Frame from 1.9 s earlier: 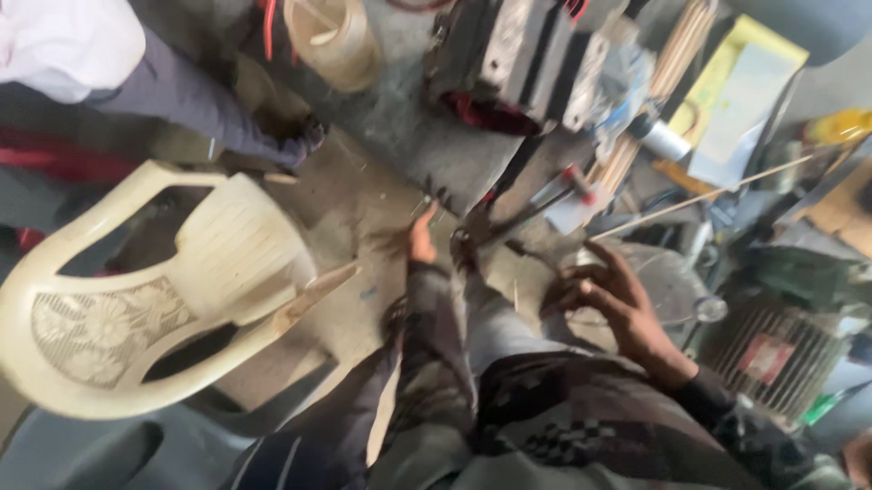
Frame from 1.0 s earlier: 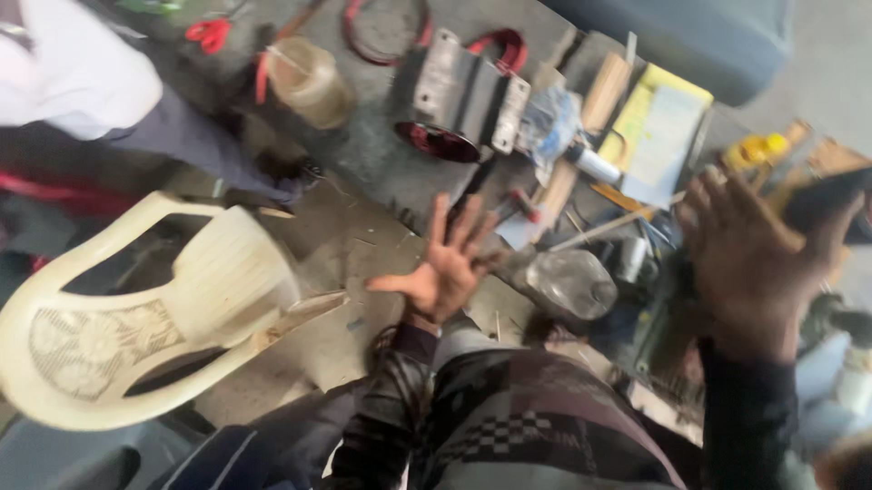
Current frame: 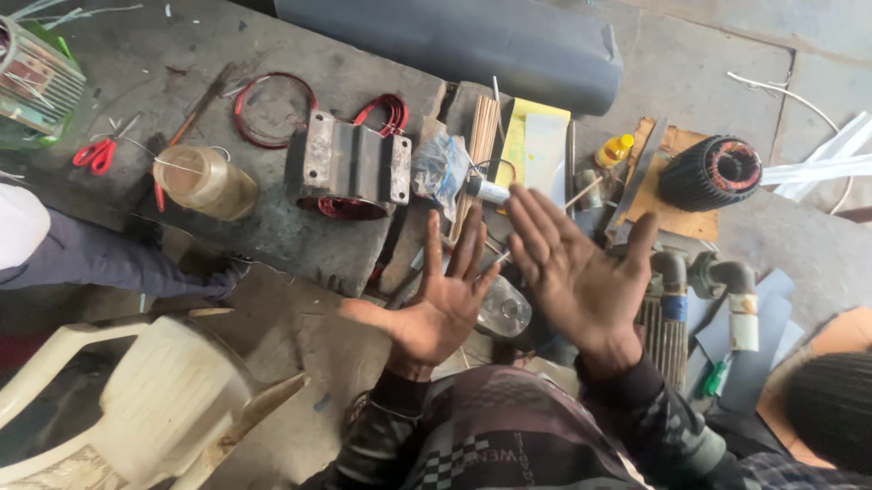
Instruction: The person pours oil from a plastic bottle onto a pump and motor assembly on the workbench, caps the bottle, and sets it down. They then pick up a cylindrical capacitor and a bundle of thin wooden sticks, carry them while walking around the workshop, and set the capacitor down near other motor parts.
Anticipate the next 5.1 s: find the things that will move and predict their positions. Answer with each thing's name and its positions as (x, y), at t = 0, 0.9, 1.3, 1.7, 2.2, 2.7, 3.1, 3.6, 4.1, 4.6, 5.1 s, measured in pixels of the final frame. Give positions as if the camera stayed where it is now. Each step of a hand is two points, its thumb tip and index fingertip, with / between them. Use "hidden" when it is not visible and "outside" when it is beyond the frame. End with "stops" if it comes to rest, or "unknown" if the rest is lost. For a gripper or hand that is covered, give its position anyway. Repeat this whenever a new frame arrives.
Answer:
left hand: (345, 311)/(435, 218) (483, 293)/(486, 187) (567, 254)/(545, 172) (494, 249)/(486, 124) (618, 295)/(605, 167) (661, 280)/(663, 137) (700, 421)/(707, 202) (304, 257)/(486, 56) (475, 346)/(543, 223) (451, 281)/(505, 205) (467, 279)/(470, 193)
right hand: (672, 219)/(541, 187) (493, 245)/(504, 164) (599, 179)/(574, 108) (499, 307)/(512, 225) (626, 229)/(678, 120) (522, 286)/(560, 177) (617, 251)/(649, 127) (441, 363)/(464, 243) (586, 212)/(653, 108) (493, 283)/(538, 158) (458, 327)/(492, 184)

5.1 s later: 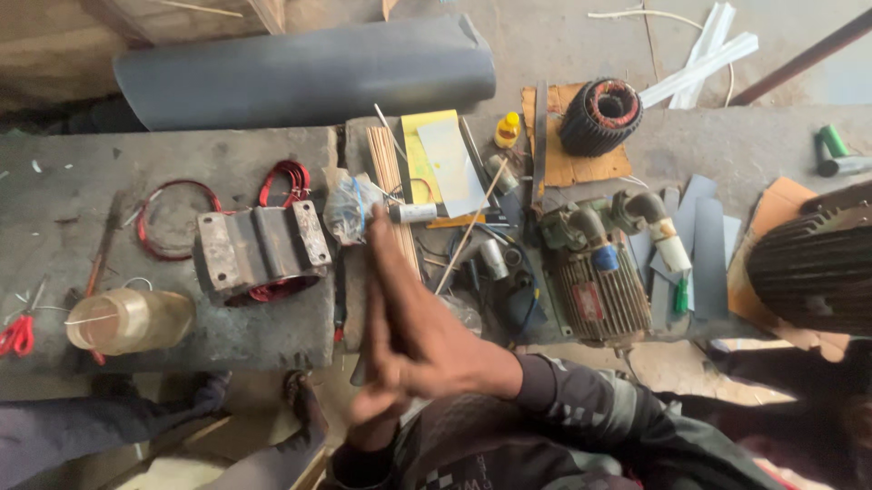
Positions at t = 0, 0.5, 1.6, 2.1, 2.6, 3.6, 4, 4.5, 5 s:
beige plastic jar: (131, 320) (131, 320) (131, 320) (131, 320) (131, 320) (131, 320) (131, 320) (131, 320) (120, 306)
left hand: (367, 359)/(370, 248) outside/(435, 327) (472, 358)/(448, 312) (429, 366)/(414, 370) (430, 392)/(444, 407) (407, 356)/(397, 362) (370, 356)/(359, 363) (219, 332)/(151, 340) (172, 316)/(144, 312)
right hand: (382, 404)/(375, 242) (458, 371)/(442, 209) (487, 347)/(488, 284) (477, 311)/(432, 249) (424, 320)/(366, 287) (492, 366)/(480, 317) (476, 382)/(472, 331) (390, 381)/(364, 336) (353, 345)/(343, 309)

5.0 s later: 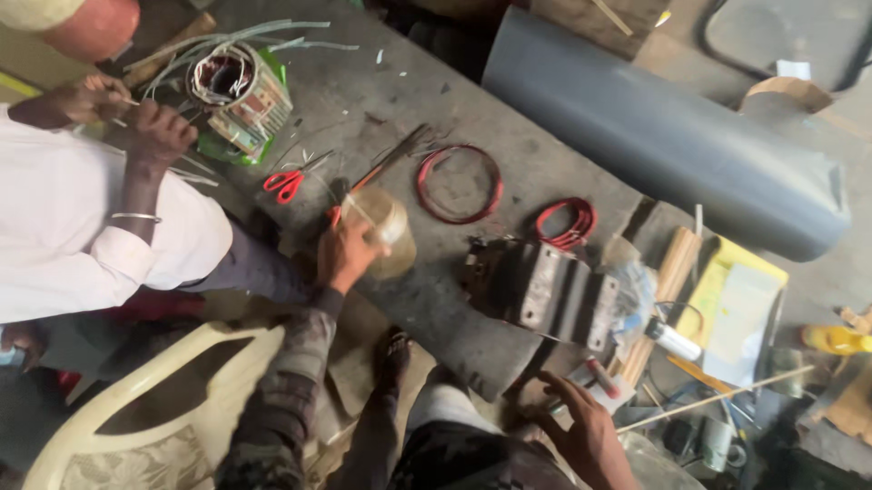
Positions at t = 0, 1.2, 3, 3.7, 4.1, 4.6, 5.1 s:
beige plastic jar: (377, 229) (332, 37) stops
large thin red wire coil: (459, 184) (468, 191) (287, 13) hidden hidden hidden hidden
grey motor housing with mounting feet and red windings: (548, 293) (548, 293) (548, 293) (539, 321) (535, 336) (511, 313) (429, 158)
left hand: (388, 251)/(371, 231) (458, 187)/(435, 172) (293, 18)/(301, 37) (561, 291)/(557, 259) (495, 304)/(469, 291) (483, 276)/(465, 283) (376, 141)/(379, 151)
right hand: (534, 417)/(545, 376) (547, 369)/(562, 333) (576, 355)/(602, 336) (602, 360)/(610, 358) (601, 356)/(599, 351) (568, 339)/(569, 337) (469, 154)/(476, 159)

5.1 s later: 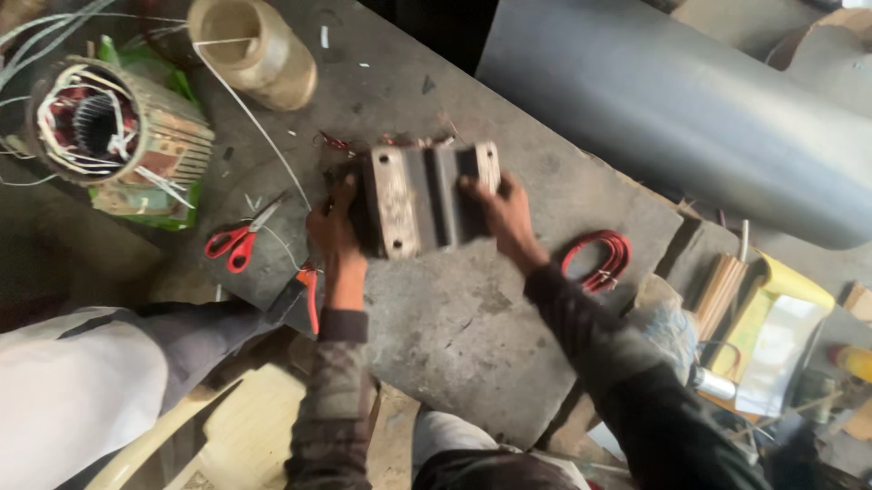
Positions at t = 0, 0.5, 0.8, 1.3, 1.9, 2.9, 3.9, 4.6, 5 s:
grey motor housing with mounting feet and red windings: (420, 197) (398, 144) (401, 156) stops
small thick red wire coil: (594, 261) (594, 261) (587, 257) (495, 187) (495, 179) stops
crumpled clear and blue plastic bag: (664, 333) (664, 333) (664, 333) (664, 333) (655, 342) (590, 337) outside outside outside
left hand: (346, 179)/(349, 180) (332, 171)/(338, 164) (339, 195)/(346, 183) (420, 340)/(407, 325) (646, 318)/(622, 251) (571, 314)/(545, 261) outside (848, 450)/outside (760, 443)/(763, 412)
right hand: (469, 181)/(474, 176) (502, 184)/(534, 165) (534, 282)/(555, 265) (440, 228)/(464, 189) outside outside outside outside outside

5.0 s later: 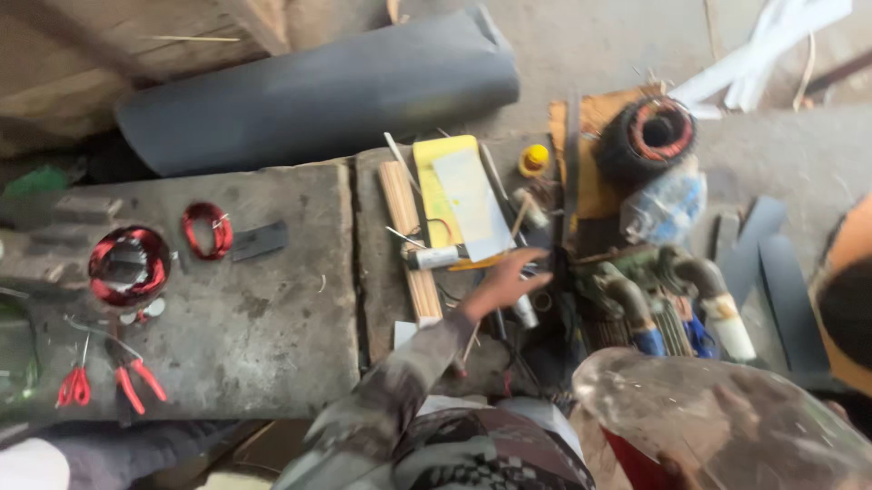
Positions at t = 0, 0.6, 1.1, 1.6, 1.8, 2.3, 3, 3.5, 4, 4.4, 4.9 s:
clear plastic bottle: (722, 422) (548, 98) hidden hidden hidden hidden hidden hidden hidden hidden hidden
bundle of thin wooden sticks: (410, 245) (410, 245) (410, 245) (410, 245) (410, 245) (410, 245) (388, 234) (161, 314) (276, 299) (392, 356) (402, 353)
left hand: (549, 272)/(545, 246) (363, 261)/(297, 280) (375, 277)/(301, 298) (370, 289)/(296, 304) (363, 286)/(290, 302) (355, 259)/(326, 270) (349, 332)/(337, 315) (299, 316)/(280, 270) (303, 327)/(300, 329) (381, 384)/(386, 377) (389, 381)/(385, 373)
right hand: (714, 421)/(802, 377) (517, 118)/(609, 78) (484, 81)/(558, 45) (490, 108)/(552, 84) (487, 116)/(544, 83) (424, 334)/(452, 304) (386, 274)/(406, 264) (303, 327)/(305, 294) (450, 383)/(452, 352) (456, 347)/(467, 339) (457, 353)/(467, 337)

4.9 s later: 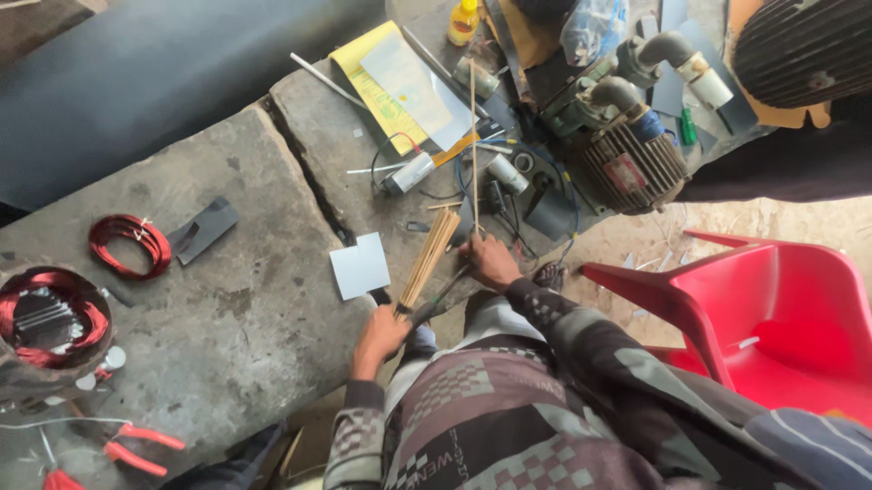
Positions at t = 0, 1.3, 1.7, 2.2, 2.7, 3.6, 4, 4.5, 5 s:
bundle of thin wooden sticks: (420, 279) (475, 286) (461, 251) (430, 260) (450, 273) (317, 450) (353, 486) (315, 407) (313, 378)
hammer with red head and dark handle: (439, 295) (474, 265) (620, 254) (708, 181) (572, 249) (267, 401) (165, 442) (150, 461) (150, 461)
small white notched sheet: (360, 267) (360, 267) (360, 267) (360, 267) (360, 267) (360, 267) (360, 267) (360, 267) (331, 248)
left hand: (413, 319)/(404, 316) (456, 310)/(459, 299) (451, 273)/(448, 260) (420, 283)/(413, 277) (444, 292)/(438, 278) (359, 416)/(366, 412) (392, 455)/(392, 452) (356, 399)/(356, 399) (355, 379)/(354, 379)
right hand: (465, 261)/(468, 241) (501, 238)/(491, 255) (685, 255)/(666, 254) (776, 224)/(745, 232) (686, 222)/(680, 224) (330, 417)/(309, 416) (182, 483)/(166, 481) (400, 309)/(383, 275) (332, 284)/(327, 222)

